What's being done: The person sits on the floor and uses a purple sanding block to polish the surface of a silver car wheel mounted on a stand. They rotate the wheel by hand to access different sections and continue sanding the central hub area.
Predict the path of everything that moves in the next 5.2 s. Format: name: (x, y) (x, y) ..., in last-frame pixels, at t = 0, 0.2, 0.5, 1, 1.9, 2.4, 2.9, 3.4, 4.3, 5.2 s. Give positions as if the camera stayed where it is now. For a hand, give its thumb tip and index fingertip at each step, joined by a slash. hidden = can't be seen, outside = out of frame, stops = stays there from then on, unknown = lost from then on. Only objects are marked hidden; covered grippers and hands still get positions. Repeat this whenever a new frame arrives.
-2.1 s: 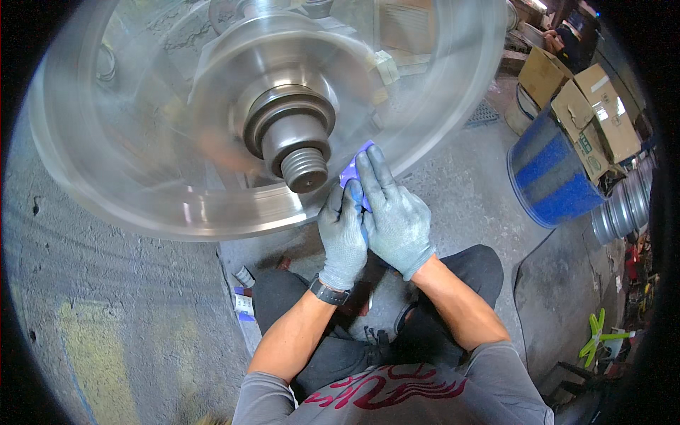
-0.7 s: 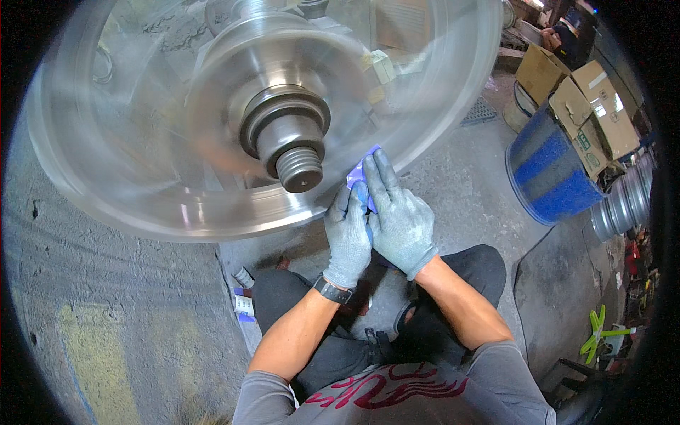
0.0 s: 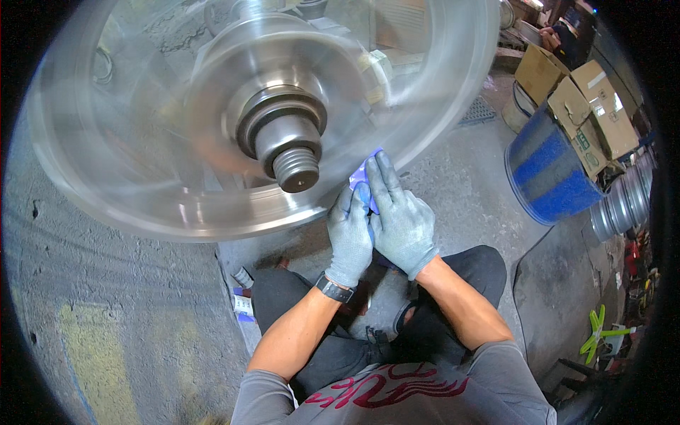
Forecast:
purple sanding pad: (364, 178) (365, 179) (366, 179) (367, 180) (365, 180) (355, 176) (344, 171) (337, 166) (342, 169) (353, 173)
left hand: (360, 190)/(368, 185) (360, 190)/(369, 185) (361, 190)/(372, 185) (363, 190)/(373, 185) (361, 191)/(371, 184) (354, 189)/(360, 181) (339, 184)/(350, 178) (335, 182)/(339, 175) (341, 182)/(349, 176) (351, 185)/(357, 177)
right hand: (379, 208)/(373, 160) (379, 210)/(375, 161) (381, 210)/(376, 161) (382, 210)/(376, 163) (381, 210)/(375, 162) (372, 206)/(364, 159) (361, 204)/(352, 154) (353, 197)/(343, 146) (358, 195)/(352, 150) (369, 205)/(363, 155)

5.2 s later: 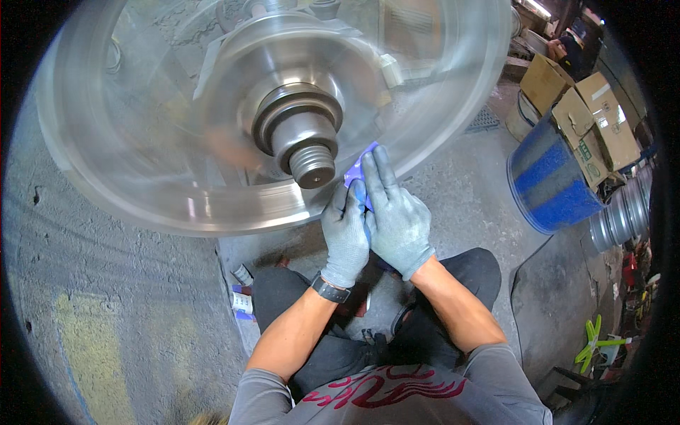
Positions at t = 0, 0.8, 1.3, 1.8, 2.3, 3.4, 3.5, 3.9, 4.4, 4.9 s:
purple sanding pad: (359, 174) (362, 177) (366, 179) (369, 181) (373, 182) (376, 185) (375, 185) (376, 185) (369, 183) (360, 177)
left hand: (357, 186)/(363, 179) (360, 188)/(367, 183) (364, 190)/(371, 185) (365, 191)/(373, 187) (367, 193)/(376, 188) (370, 195)/(380, 190) (370, 196)/(380, 191) (370, 197)/(379, 192) (365, 194)/(374, 188) (356, 187)/(368, 190)
right hand: (374, 207)/(371, 157) (377, 208)/(375, 159) (380, 210)/(378, 163) (382, 212)/(380, 164) (385, 212)/(385, 166) (387, 215)/(388, 169) (387, 215)/(388, 169) (388, 218)/(388, 169) (383, 215)/(382, 165) (376, 210)/(372, 158)

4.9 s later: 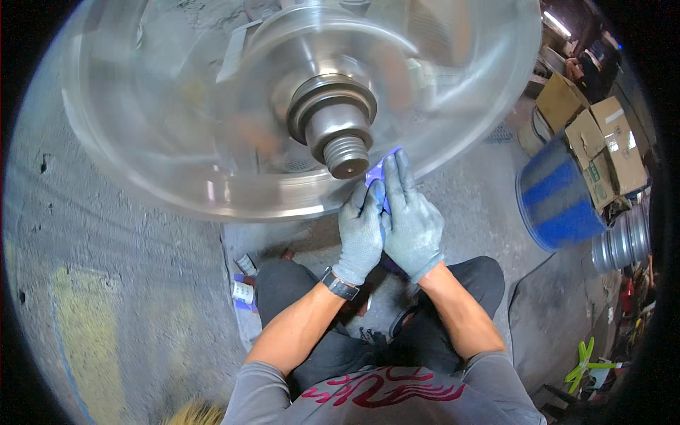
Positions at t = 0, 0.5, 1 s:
purple sanding pad: (379, 175) (375, 183) (369, 154)
left hand: (375, 185)/(386, 189) (369, 177)/(380, 179) (370, 169)/(375, 158)
right hand: (392, 210)/(393, 157) (386, 196)/(386, 147) (379, 189)/(384, 150)

